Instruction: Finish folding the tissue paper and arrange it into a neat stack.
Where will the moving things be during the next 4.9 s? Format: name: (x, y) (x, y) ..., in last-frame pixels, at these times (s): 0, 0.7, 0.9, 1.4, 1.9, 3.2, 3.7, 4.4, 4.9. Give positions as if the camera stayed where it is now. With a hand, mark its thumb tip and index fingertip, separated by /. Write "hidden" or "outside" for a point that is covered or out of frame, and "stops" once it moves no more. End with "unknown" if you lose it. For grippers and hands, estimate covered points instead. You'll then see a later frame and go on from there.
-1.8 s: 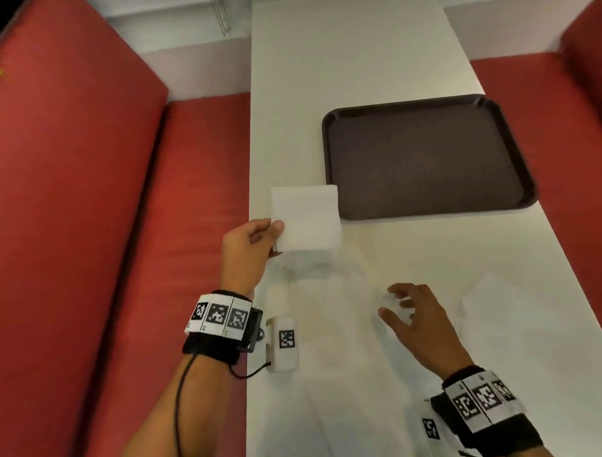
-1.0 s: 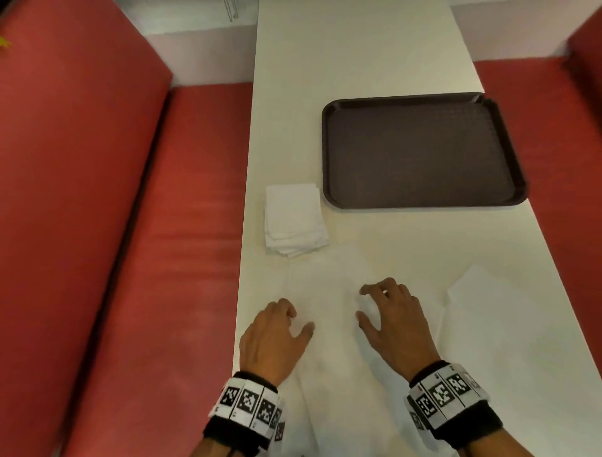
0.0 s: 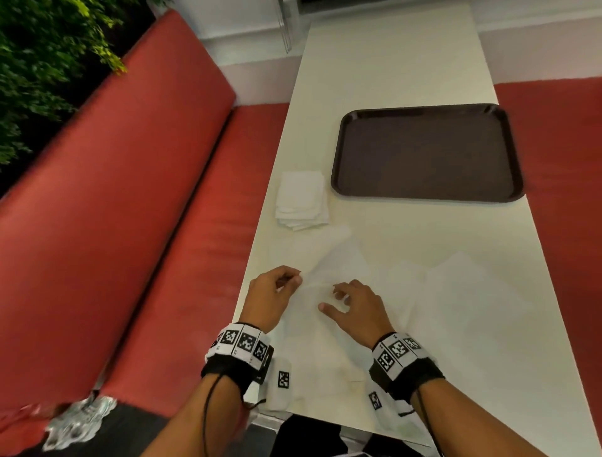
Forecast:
white tissue: (320, 287) (346, 275) (353, 282) (341, 291) (309, 252) (299, 190) stops
white tissue: hidden hidden hidden hidden hidden (331, 266) (377, 233) (384, 269) (336, 264)
left hand: (300, 277)/(302, 278) (335, 273)/(335, 272) (341, 268)/(347, 261) (294, 279)/(320, 280) (287, 244)/(286, 248) (298, 282)/(298, 275) (353, 248)/(346, 218) (349, 248)/(353, 231) (288, 231)/(304, 219)
right hand: (319, 303)/(328, 290) (376, 254)/(380, 248) (380, 278)/(380, 257) (374, 258)/(364, 237) (322, 238)/(329, 223) (357, 258)/(360, 243) (397, 218)/(388, 210) (422, 245)/(409, 232) (356, 240)/(357, 231)

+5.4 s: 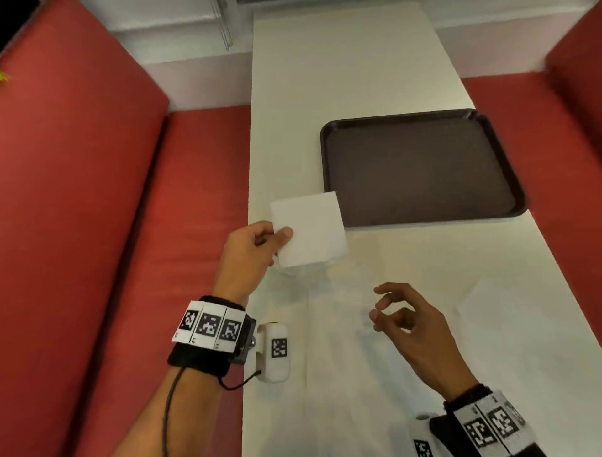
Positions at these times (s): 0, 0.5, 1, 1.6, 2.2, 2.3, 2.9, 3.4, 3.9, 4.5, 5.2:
white tissue: hidden (344, 343) (364, 377) (471, 422) (423, 396) (409, 371) (303, 224) (303, 231) stops
white tissue: hidden hidden hidden hidden hidden hidden hidden (334, 343) (372, 342) (523, 420) (494, 397)
left hand: (288, 230)/(284, 246) (287, 298)/(282, 310) (342, 372)/(332, 349) (468, 421)/(465, 407) (397, 391)/(408, 359) (372, 371)/(386, 349) (276, 234)/(274, 233) (274, 298)/(275, 306) (366, 363)/(351, 327) (507, 407)/(499, 365) (435, 387)/(477, 372)
right hand: (372, 312)/(376, 293) (359, 381)/(355, 349) (393, 356)/(381, 351) (566, 388)/(555, 363) (481, 398)/(465, 369) (464, 372)/(450, 350) (338, 324)/(339, 303) (335, 331)/(331, 303) (382, 351)/(383, 324) (592, 393)/(583, 354) (565, 386)/(521, 334)

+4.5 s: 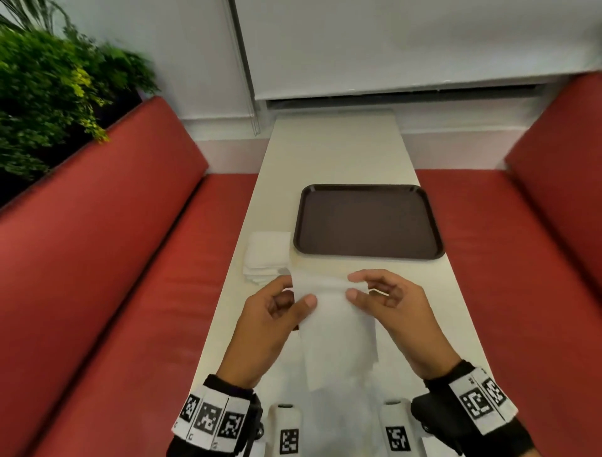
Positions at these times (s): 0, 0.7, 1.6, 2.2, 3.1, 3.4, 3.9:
white tissue: (335, 325) (320, 309) (270, 248) stops
white tissue: hidden hidden hidden (285, 325) (369, 275) (362, 312) (345, 278)
left hand: (311, 298)/(314, 280) (274, 280)/(290, 269) (247, 241)/(240, 248) (257, 319)/(255, 304) (382, 339)/(353, 265) (339, 293)/(346, 279) (329, 284)/(331, 261)
right hand: (352, 293)/(352, 275) (336, 285)/(334, 271) (281, 327)/(292, 306) (305, 310)/(316, 293) (376, 256)/(382, 235) (399, 248)/(385, 248) (372, 273)/(361, 270)

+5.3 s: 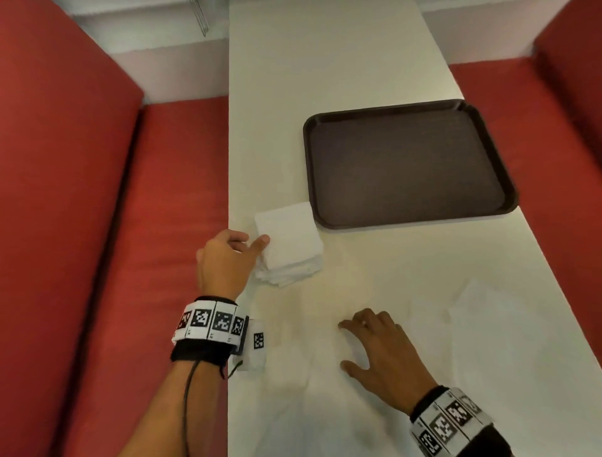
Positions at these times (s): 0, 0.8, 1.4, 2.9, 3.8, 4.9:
white tissue: hidden (347, 323) (473, 317) (281, 229) stops
white tissue: hidden hidden hidden (335, 381) (510, 388) (304, 258)
left hand: (261, 232)/(249, 239) (323, 351)/(309, 326) (493, 386)/(479, 354) (241, 238)/(232, 254) (514, 440)/(491, 409) (265, 261)/(261, 261)
right hand: (340, 369)/(339, 334) (392, 340)/(403, 343) outside (345, 389)/(348, 348) (595, 419)/(565, 351) (329, 252)/(339, 231)

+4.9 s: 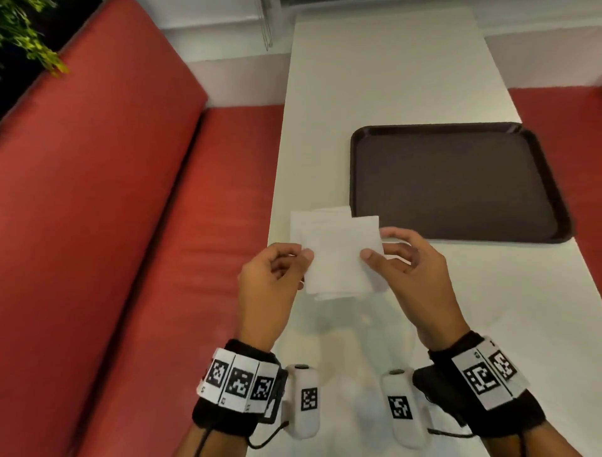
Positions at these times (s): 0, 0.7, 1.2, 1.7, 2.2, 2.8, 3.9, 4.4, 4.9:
white tissue: (343, 255) (320, 236) stops
white tissue: hidden hidden hidden hidden outside outside (400, 433) outside (387, 425)
left hand: (307, 253)/(303, 252) (299, 222)/(285, 213) (303, 222)/(288, 222) (271, 228)/(256, 227) (350, 379)/(358, 378) (286, 435)/(273, 411) (333, 405)/(367, 389) outside (351, 397)/(353, 385)
right hand: (369, 253)/(380, 234) (345, 220)/(361, 204) (350, 220)/(356, 211) (395, 222)/(402, 209) (592, 382)/(572, 362) outside/(412, 421) (443, 433)/(458, 426) (451, 450)/(443, 438) (447, 425)/(408, 421)

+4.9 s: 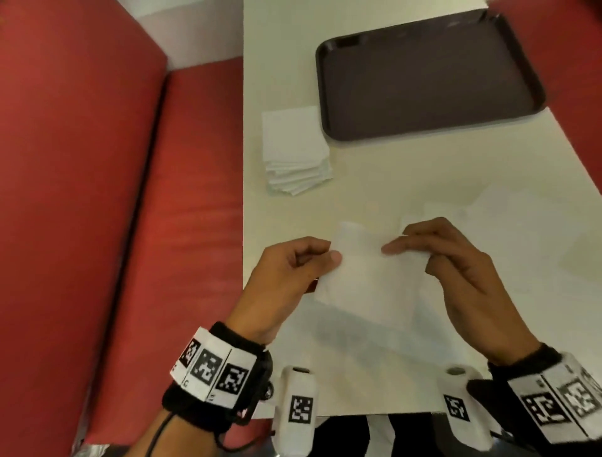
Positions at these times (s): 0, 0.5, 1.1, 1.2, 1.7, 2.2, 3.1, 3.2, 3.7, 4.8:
white tissue: (371, 277) (292, 127) (295, 133) (295, 133) (295, 133) (295, 133) (295, 133) (295, 133) hidden hidden
white tissue: hidden (357, 294) (357, 294) (357, 294) (349, 278) (398, 230) (479, 217) (454, 202) (295, 107) (301, 122)
white tissue: hidden (328, 335) (328, 335) (328, 335) (328, 335) (328, 335) (328, 335) (328, 335) (328, 335) (381, 238)
left hand: (333, 259)/(335, 254) (261, 125)/(264, 122) (274, 157)/(270, 145) (296, 202)/(299, 190) (323, 279)/(309, 248) (379, 239)/(371, 234) (360, 196)/(382, 176) (385, 197)/(381, 194) (277, 117)/(274, 125) (376, 235)/(369, 238)
right hand: (428, 260)/(388, 257) (356, 300)/(355, 271) (377, 277)/(376, 270) (378, 266)/(378, 266) (383, 284)/(392, 272) (435, 198)/(431, 197) (474, 176)/(474, 170) (457, 171)/(458, 161) (339, 260)/(346, 233) (443, 196)/(449, 200)

